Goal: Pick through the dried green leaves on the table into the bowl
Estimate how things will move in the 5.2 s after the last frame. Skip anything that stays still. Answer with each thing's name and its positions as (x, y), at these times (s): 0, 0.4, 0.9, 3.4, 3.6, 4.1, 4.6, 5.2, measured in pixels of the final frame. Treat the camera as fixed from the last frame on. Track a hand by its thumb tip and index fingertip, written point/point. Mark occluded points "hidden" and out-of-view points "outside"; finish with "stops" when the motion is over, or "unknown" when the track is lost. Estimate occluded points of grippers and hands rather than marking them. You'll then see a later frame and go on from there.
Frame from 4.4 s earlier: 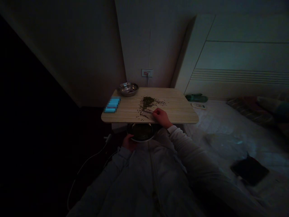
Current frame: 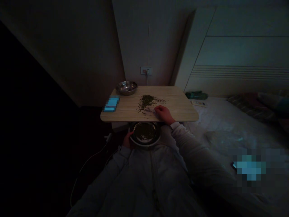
clear plastic scraper: (150, 111) (150, 111) (148, 112) (149, 114) (150, 114) (153, 115) (158, 113) (162, 105)
right hand: (155, 109)/(154, 111) (155, 110)/(154, 111) (154, 112)/(153, 113) (153, 114)/(153, 115) (153, 115)/(153, 116) (158, 116)/(159, 116) (163, 113)/(163, 114) (167, 105)/(166, 106)

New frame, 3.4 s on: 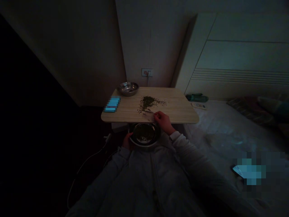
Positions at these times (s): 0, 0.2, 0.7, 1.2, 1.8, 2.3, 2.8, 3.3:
clear plastic scraper: (150, 115) (150, 116) (154, 116) (158, 114) (163, 107) (154, 108) (150, 110) (149, 110)
right hand: (154, 116)/(153, 116) (153, 116)/(153, 117) (159, 117)/(159, 118) (164, 115)/(164, 116) (168, 106)/(167, 108) (158, 107)/(158, 109) (154, 110)/(154, 112) (152, 110)/(152, 112)

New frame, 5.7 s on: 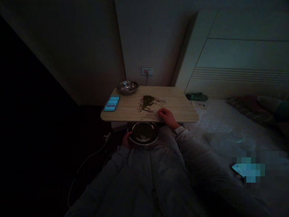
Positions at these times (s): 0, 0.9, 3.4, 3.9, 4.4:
clear plastic scraper: (153, 115) (150, 115) (161, 110) (163, 106) (155, 108)
right hand: (158, 113)/(158, 114) (155, 113)/(156, 115) (166, 111)/(166, 111) (167, 106)/(167, 107) (160, 109)/(160, 109)

